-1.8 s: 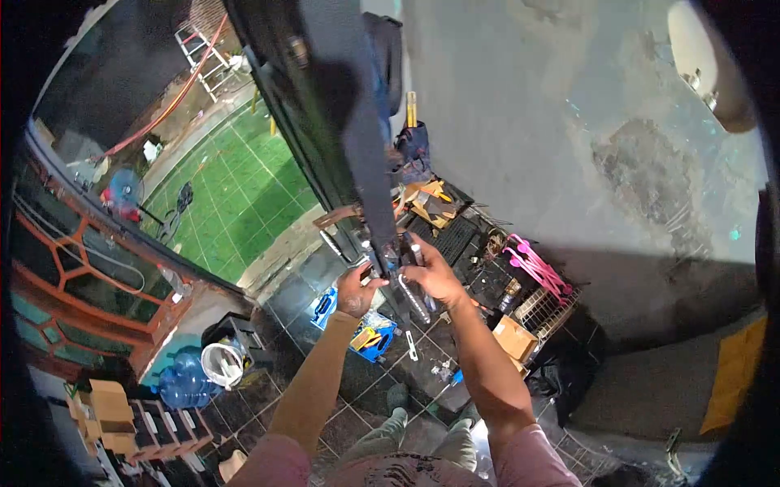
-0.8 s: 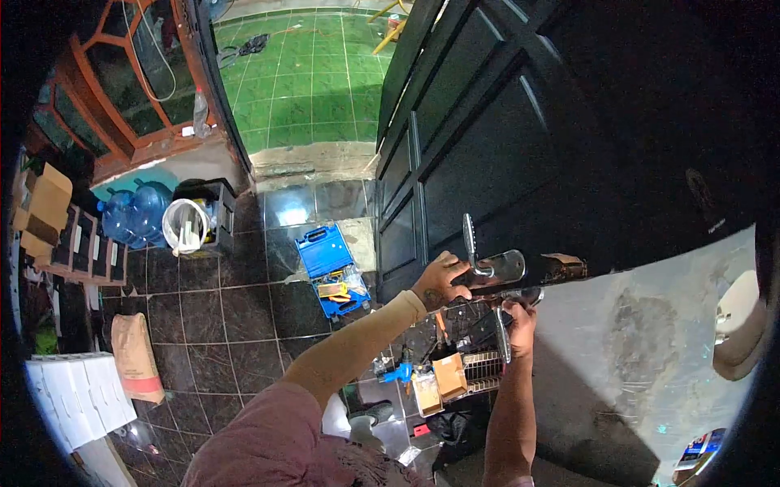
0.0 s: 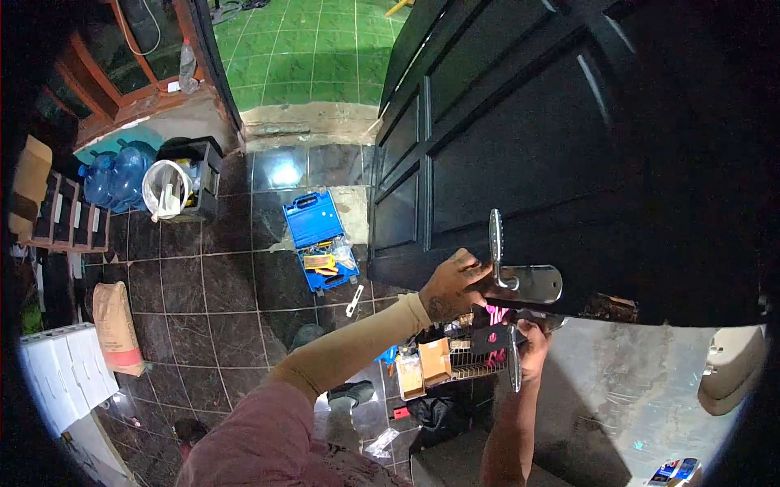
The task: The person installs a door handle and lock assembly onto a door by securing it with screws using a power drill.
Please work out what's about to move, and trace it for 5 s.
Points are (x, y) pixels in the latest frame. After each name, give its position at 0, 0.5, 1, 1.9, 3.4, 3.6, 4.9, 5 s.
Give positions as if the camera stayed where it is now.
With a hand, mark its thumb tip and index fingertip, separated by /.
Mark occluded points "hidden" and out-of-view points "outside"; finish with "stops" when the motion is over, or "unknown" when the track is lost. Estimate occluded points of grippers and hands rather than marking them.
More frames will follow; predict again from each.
silver lever handle with backplate: (514, 331) (519, 330) (517, 328) (504, 329) (511, 329) (512, 328) (502, 347) (515, 351)
silver lever handle with backplate: (514, 284) (519, 285) (527, 281) (507, 280) (500, 279) (475, 263) (462, 265) (463, 270)
left hand: (483, 307)/(493, 268) (489, 307)/(494, 267) (489, 301)/(482, 268) (473, 296)/(465, 263) (486, 317)/(477, 278) (470, 309)/(456, 270) (483, 300)/(452, 260) (482, 299)/(467, 262)
right hand: (523, 323)/(520, 313) (535, 322)/(529, 313) (541, 307)/(535, 304) (536, 305)/(533, 296) (510, 312)/(522, 298) (499, 319)/(508, 301) (520, 329)/(511, 321) (534, 331)/(529, 324)

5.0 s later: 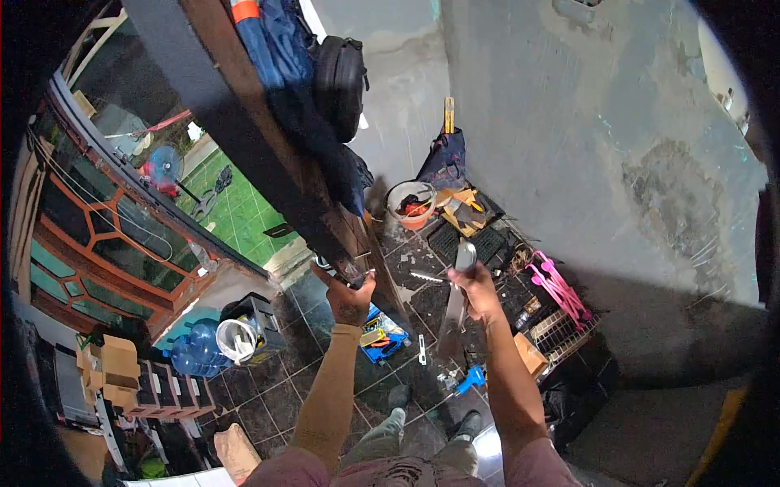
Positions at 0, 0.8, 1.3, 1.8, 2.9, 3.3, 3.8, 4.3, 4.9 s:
silver lever handle with backplate: (457, 296) (385, 254) (370, 258) (365, 252) (358, 256) (357, 254) (360, 256) (358, 256) (351, 256)
silver lever handle with backplate: (324, 264) (316, 261) (313, 254) (312, 254) hidden hidden hidden hidden hidden
left hand: (371, 273)/(317, 259) (365, 278)/(331, 257) (365, 280)/(324, 258) (366, 280)/(323, 258) (368, 278)/(338, 259) (371, 278)/(333, 255) (372, 276)/(337, 254) (374, 274)/(338, 256) (368, 263)/(327, 258)
right hand: (454, 269)/(456, 267) (395, 244)/(389, 228) (379, 258)/(370, 240) (372, 260)/(369, 257) (374, 292)/(371, 264) (375, 287)/(369, 263) (375, 279)/(370, 262) stops

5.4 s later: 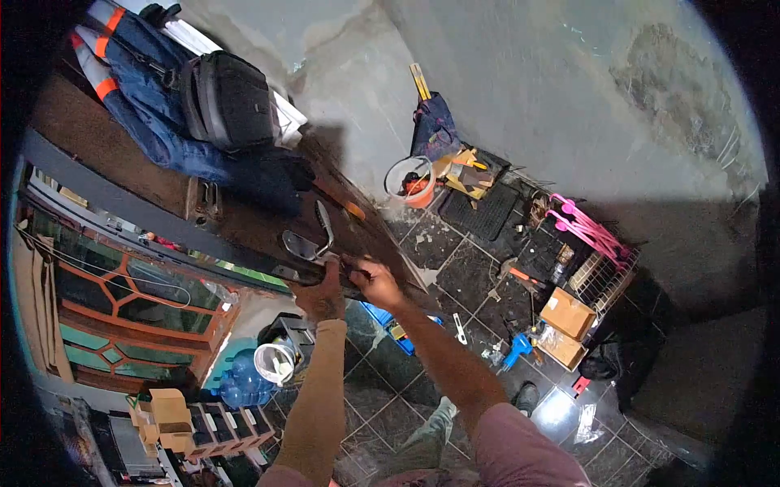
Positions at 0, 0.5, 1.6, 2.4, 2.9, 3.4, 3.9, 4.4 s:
right hand: (351, 274)/(345, 257) (351, 279)/(347, 261) (348, 302)/(360, 266) (365, 297)/(371, 277) (360, 270)/(350, 272) (358, 274)/(347, 276) (352, 274)/(336, 281) (365, 290)/(366, 287)

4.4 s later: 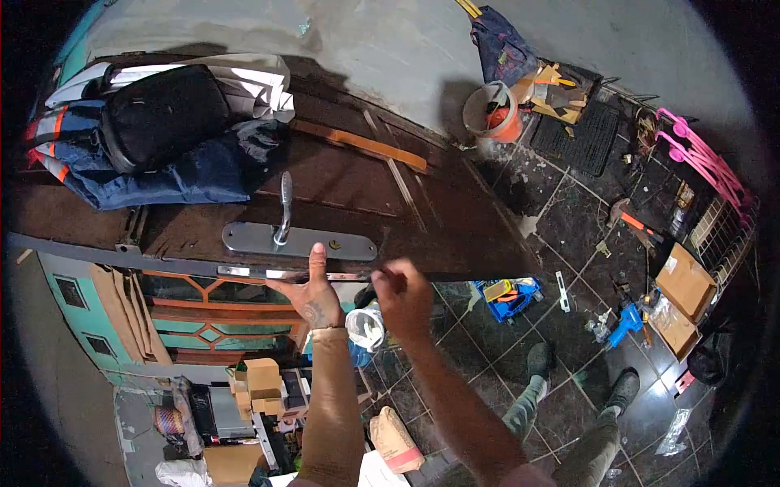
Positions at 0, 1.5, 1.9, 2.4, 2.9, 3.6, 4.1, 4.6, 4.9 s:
silver lever handle with backplate: (300, 241) (292, 248) (290, 251) (293, 248) (287, 245) (296, 218) (345, 206) hidden hidden
silver lever handle with backplate: hidden hidden hidden hidden hidden hidden (321, 218) (309, 196) (308, 187)
left hand: (316, 248)/(269, 261) (307, 285)/(314, 282) (296, 282)/(311, 273) (315, 249)/(298, 251) (318, 247)/(296, 248) (311, 271)/(321, 251) (353, 282)/(346, 242) (285, 241)/(256, 216) (282, 235)/(250, 198)
right hand: (370, 272)/(378, 266) (351, 262)/(353, 231) (350, 260)/(353, 236) (386, 166)/(382, 188) (355, 189)/(364, 218) (347, 242)/(345, 220) (350, 260)/(353, 207) (359, 222)/(369, 196) (370, 217)/(366, 180)

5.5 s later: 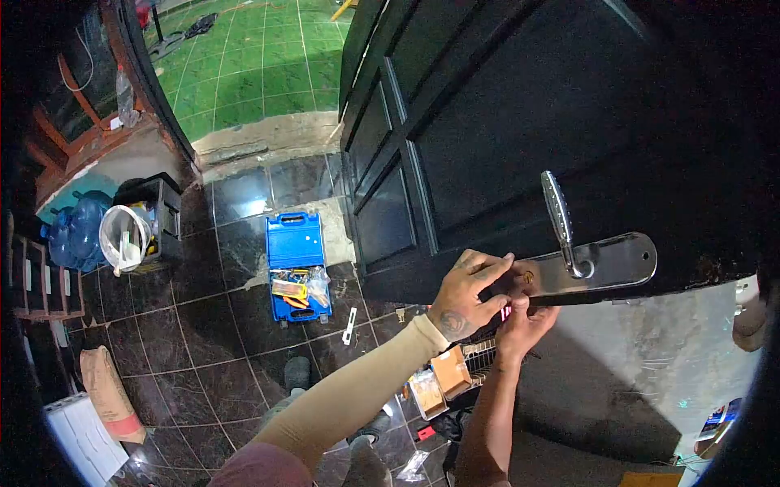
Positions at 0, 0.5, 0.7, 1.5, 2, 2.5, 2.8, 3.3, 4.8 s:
silver lever handle with backplate: (575, 268) (568, 262) (550, 256) (494, 223) stops
blue cordless drill: (396, 377) (396, 377) (396, 377) (396, 377) (396, 377) (396, 377) (396, 377) (398, 376) (388, 390)
long metal screw: hidden hidden hidden hidden hidden hidden (369, 354) (370, 355) (376, 374)
left hand: (502, 298)/(513, 256) (500, 300)/(509, 257) (501, 304)/(500, 249) (476, 327)/(471, 278) (354, 372)/(344, 357) (365, 393)/(360, 387) (359, 366)/(356, 362) (364, 359)/(365, 354) (373, 372)/(374, 371)
right hand: (519, 293)/(542, 278) (521, 292)/(544, 273) (516, 295)/(545, 274) (519, 317)/(555, 286) (564, 486)/(560, 481) (491, 457)/(488, 458) (422, 393)/(420, 394) (391, 380)/(392, 379) (384, 393)/(382, 391)

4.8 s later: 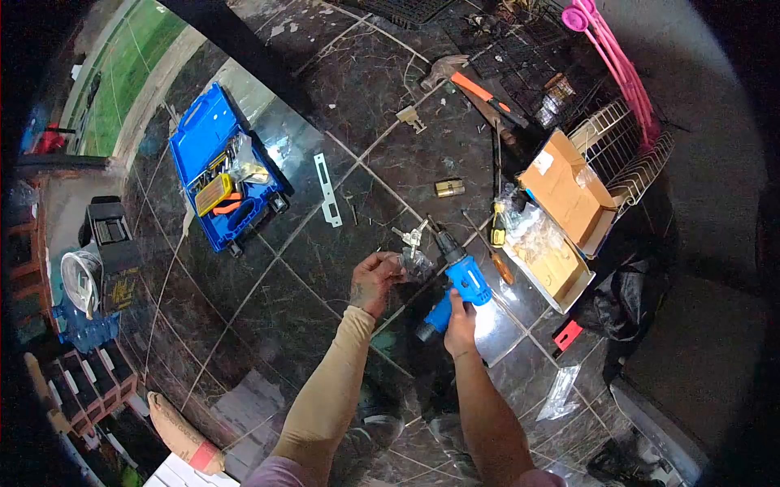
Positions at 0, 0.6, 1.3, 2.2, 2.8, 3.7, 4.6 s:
blue cordless drill: (461, 284) (460, 279) (460, 279) (460, 279) (469, 290) outside hidden
long metal screw: (397, 262) (390, 253) (377, 226) (387, 341) (354, 331) hidden hidden
left hand: (393, 260)/(396, 257) (387, 257)/(385, 252) (381, 230)/(378, 224) (385, 337)/(390, 340) (356, 328)/(359, 322) unknown
right hand: (454, 293)/(455, 289) (480, 158)/(481, 157) (456, 153)/(458, 150) (407, 339)/(405, 331) (458, 305)/(461, 301) unknown

